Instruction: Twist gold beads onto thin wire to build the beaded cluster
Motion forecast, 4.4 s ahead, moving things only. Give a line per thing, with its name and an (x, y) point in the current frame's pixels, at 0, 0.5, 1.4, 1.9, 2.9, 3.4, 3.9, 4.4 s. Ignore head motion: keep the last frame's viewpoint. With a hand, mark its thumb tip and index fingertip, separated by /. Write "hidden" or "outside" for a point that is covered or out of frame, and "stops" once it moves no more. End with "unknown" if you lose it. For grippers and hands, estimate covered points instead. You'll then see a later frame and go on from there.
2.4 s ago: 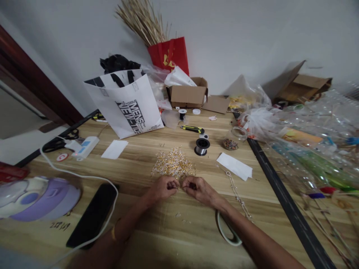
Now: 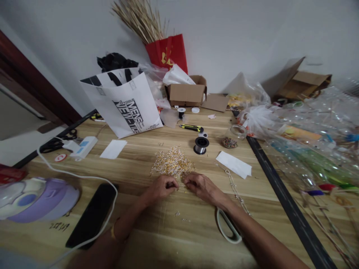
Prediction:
right hand: (190, 185)/(186, 188) (186, 188)/(182, 191) (186, 186)/(184, 185) (183, 186)/(181, 189) (206, 169)/(204, 171) (205, 161)/(203, 161) (198, 161)/(198, 163) (210, 164)/(208, 165)

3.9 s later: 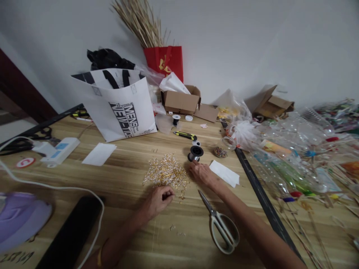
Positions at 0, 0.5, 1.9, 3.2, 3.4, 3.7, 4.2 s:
right hand: (193, 169)/(192, 172) (204, 173)/(202, 174) (196, 183)/(190, 177) (199, 188)/(195, 191) (198, 190)/(194, 193) (193, 193)/(191, 197) (183, 206)/(177, 210)

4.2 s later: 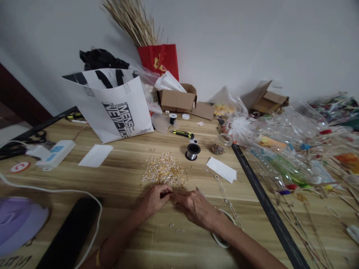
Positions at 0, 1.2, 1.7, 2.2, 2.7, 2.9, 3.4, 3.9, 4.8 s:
right hand: (181, 204)/(175, 207) (178, 193)/(175, 196) stops

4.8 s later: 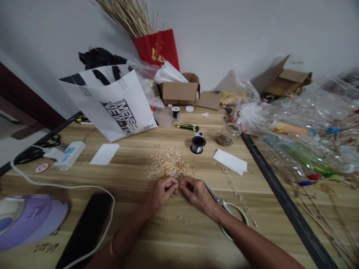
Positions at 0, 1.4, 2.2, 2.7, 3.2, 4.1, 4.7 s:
black spool of thin wire: (198, 144) (198, 144) (198, 144) (198, 144) (197, 149) (203, 138) (196, 135)
thin wire with gold beads: (178, 187) (178, 186) (181, 185) (184, 192) (181, 200) (184, 197) (186, 196)
left hand: (179, 186)/(179, 189) (176, 185)/(178, 187) (178, 189)/(178, 193) (182, 194)/(183, 199) (196, 156)/(194, 140) (204, 147)/(205, 127) (194, 139)/(195, 128)
right hand: (182, 187)/(181, 191) (180, 185)/(180, 189) (185, 181)/(186, 184) (190, 201)/(191, 204) (196, 217)/(196, 223) unknown

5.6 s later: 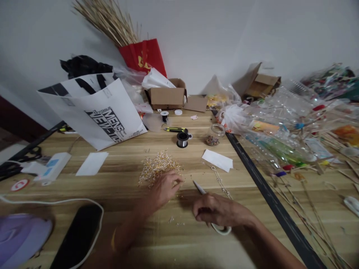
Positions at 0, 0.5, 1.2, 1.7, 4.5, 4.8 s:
thin wire with gold beads: (182, 197) (184, 199) (177, 205) (171, 209) (161, 208) (167, 203)
left hand: (181, 183)/(182, 184) (183, 199)/(182, 202) (172, 210)/(174, 216) (159, 214)/(161, 218) unknown
right hand: (199, 218)/(199, 224) (203, 202)/(204, 206) (188, 204)/(184, 207) (190, 221)/(182, 224) (180, 218)/(178, 222) (181, 211)/(182, 216)

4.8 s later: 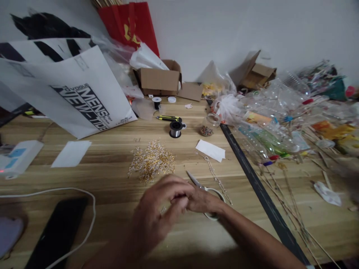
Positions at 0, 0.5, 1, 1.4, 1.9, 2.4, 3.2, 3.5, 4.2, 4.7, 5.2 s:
thin wire with gold beads: (159, 195) (172, 185) (172, 182) (156, 200) (154, 199) (154, 200) (173, 185) (155, 200) stops
left hand: (182, 206)/(189, 199) (172, 184)/(171, 192) (170, 181)/(170, 187) (176, 161)/(177, 165) (175, 162)/(177, 164) (170, 173)/(172, 175) (171, 186)/(169, 190) (168, 182)/(170, 185) (174, 179)/(174, 180) stops
right hand: (174, 202)/(175, 207) (173, 184)/(176, 188) (176, 184)/(174, 187) (175, 188)/(172, 191) (180, 177)/(180, 179) (183, 175)/(183, 178) (180, 180)/(179, 185) (178, 182)/(177, 186) (178, 185)/(178, 189) stops

